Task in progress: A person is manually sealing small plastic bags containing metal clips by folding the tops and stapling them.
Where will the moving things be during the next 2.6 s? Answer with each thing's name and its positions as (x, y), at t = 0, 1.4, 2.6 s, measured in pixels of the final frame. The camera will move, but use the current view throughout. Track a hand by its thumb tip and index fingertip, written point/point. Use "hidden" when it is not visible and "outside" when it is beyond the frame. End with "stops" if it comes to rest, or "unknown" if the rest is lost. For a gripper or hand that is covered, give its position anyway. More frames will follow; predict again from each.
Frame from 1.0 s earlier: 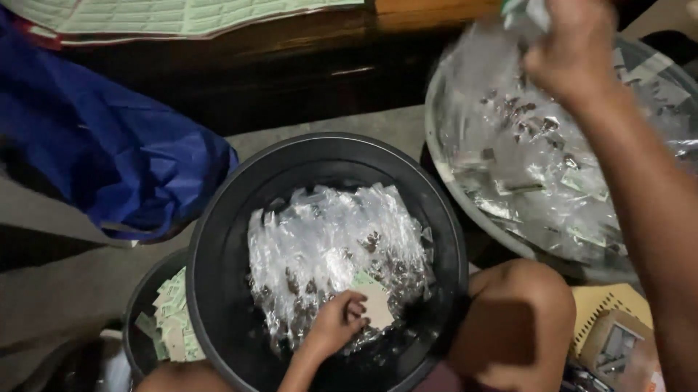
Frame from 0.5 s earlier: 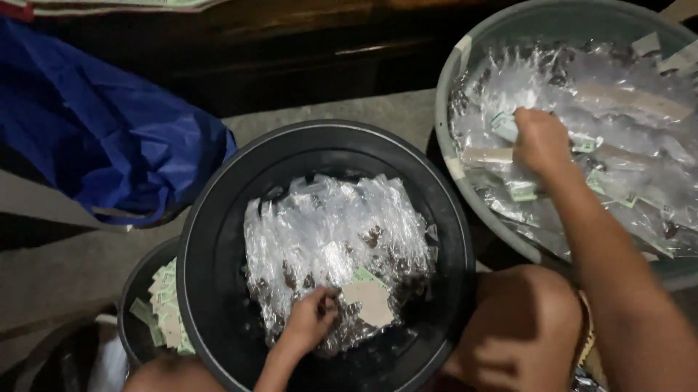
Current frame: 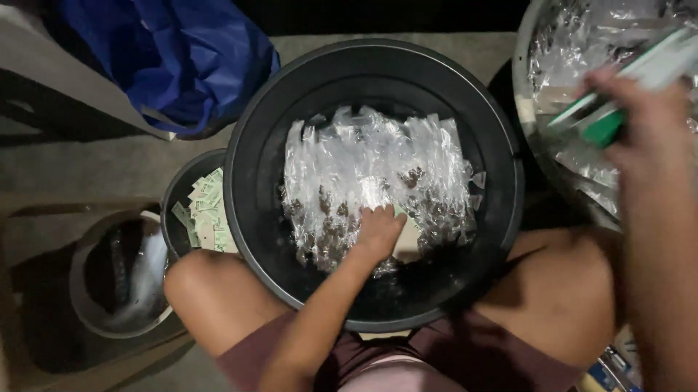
green and white stapler: (624, 87) (551, 114) (484, 150)
green paper label: hidden (481, 122) (411, 165)
small clear bag of clips: hidden (354, 174) (400, 217)
left hand: (386, 241)/(401, 224) (375, 156)/(365, 162) (421, 216)/(426, 175)
right hand: (597, 78)/(604, 74) (505, 130)/(521, 118) (438, 176)/(456, 150)

